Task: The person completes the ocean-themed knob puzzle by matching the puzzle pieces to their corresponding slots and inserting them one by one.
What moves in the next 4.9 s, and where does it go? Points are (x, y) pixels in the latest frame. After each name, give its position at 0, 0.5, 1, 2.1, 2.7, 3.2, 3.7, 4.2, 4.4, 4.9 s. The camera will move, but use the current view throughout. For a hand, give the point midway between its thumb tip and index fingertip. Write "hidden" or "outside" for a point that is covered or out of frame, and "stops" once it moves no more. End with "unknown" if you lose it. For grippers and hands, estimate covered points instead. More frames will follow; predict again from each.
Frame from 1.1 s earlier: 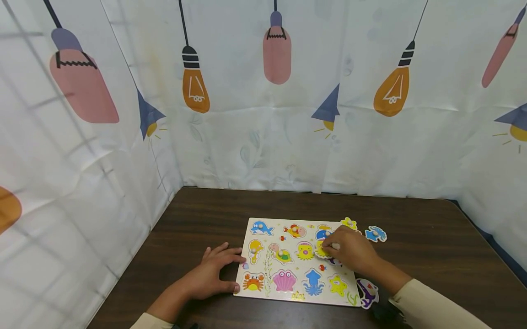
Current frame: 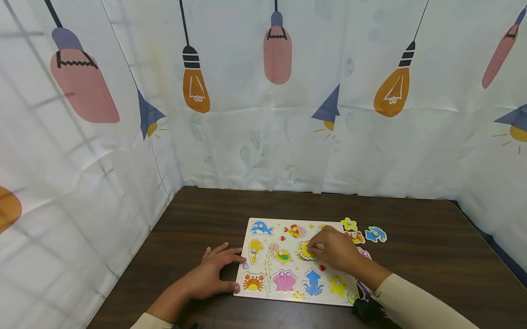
purple whale puzzle piece: (363, 291) (363, 291) (363, 291) (363, 291) (363, 291) (363, 291) (370, 293) (371, 281) (370, 278) (358, 268)
right hand: (301, 255) (296, 255) (296, 256) (329, 263) (353, 276) (360, 294) (367, 298) (370, 290) (369, 287) (357, 278)

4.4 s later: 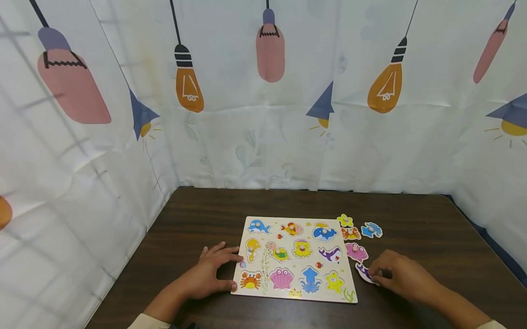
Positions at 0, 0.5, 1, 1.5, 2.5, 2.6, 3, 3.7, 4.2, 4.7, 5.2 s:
purple whale puzzle piece: (366, 273) (355, 264) (343, 259) (336, 257) (329, 257) stops
right hand: (366, 283) (354, 274) (343, 269) (336, 265) (326, 263) (325, 262) (324, 264) (329, 263) (342, 256) (349, 245) (345, 240)

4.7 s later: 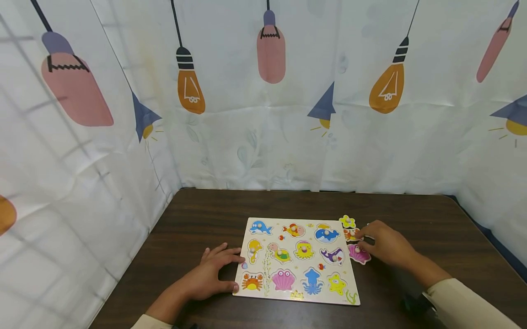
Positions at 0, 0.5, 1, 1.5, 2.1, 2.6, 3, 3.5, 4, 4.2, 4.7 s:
orange crab puzzle piece: (352, 235) (352, 235) (351, 235) (353, 234) (344, 241) (333, 247) (325, 250) (314, 255) (304, 259) (301, 262) (292, 266)
right hand: (351, 246) (348, 241) (347, 241) (350, 240) (339, 248) (327, 254) (319, 257) (308, 261) (298, 266) (294, 268) (285, 272)

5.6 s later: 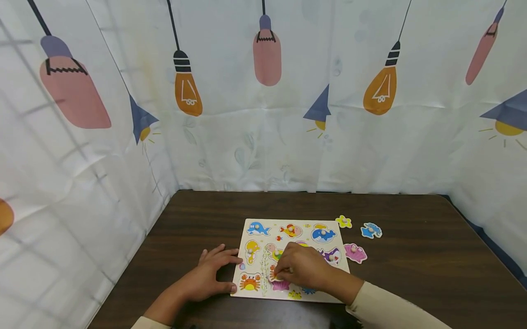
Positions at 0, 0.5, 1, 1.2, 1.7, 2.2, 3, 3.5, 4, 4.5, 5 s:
orange crab puzzle piece: (276, 273) (268, 277) (260, 279) (257, 280) (252, 282) stops
right hand: (268, 280) (260, 284) (252, 285) (249, 286) (243, 289) (238, 289) (244, 291) (268, 284) (291, 276) (309, 269) (326, 262)

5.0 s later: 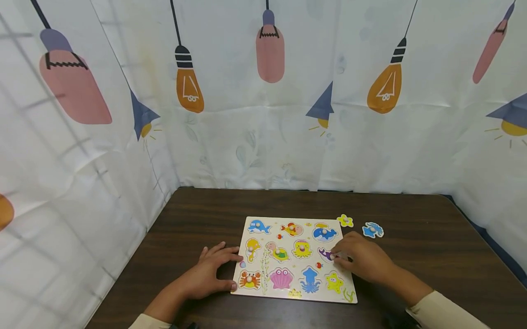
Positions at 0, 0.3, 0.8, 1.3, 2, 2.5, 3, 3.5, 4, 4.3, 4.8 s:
pink shell puzzle piece: (356, 252) (356, 252) (354, 252) (354, 252) (360, 252) (348, 253) (333, 259) (318, 264) (308, 266) (302, 269) (295, 273)
right hand: (327, 261) (338, 258) (349, 256) (348, 256) (353, 256) (341, 257) (325, 264) (310, 269) (298, 271) (292, 274) (286, 278)

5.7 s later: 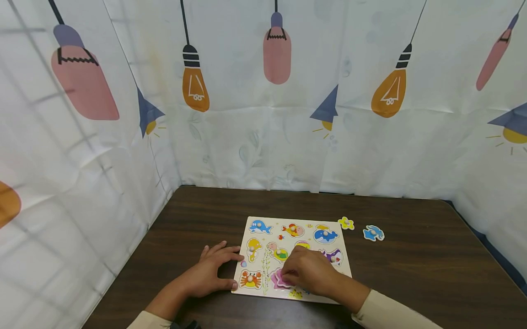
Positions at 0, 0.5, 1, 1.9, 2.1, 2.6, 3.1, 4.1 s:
right hand: (275, 282) (268, 284) (270, 284) (310, 264) (321, 258) (347, 247) (362, 238) (366, 246)

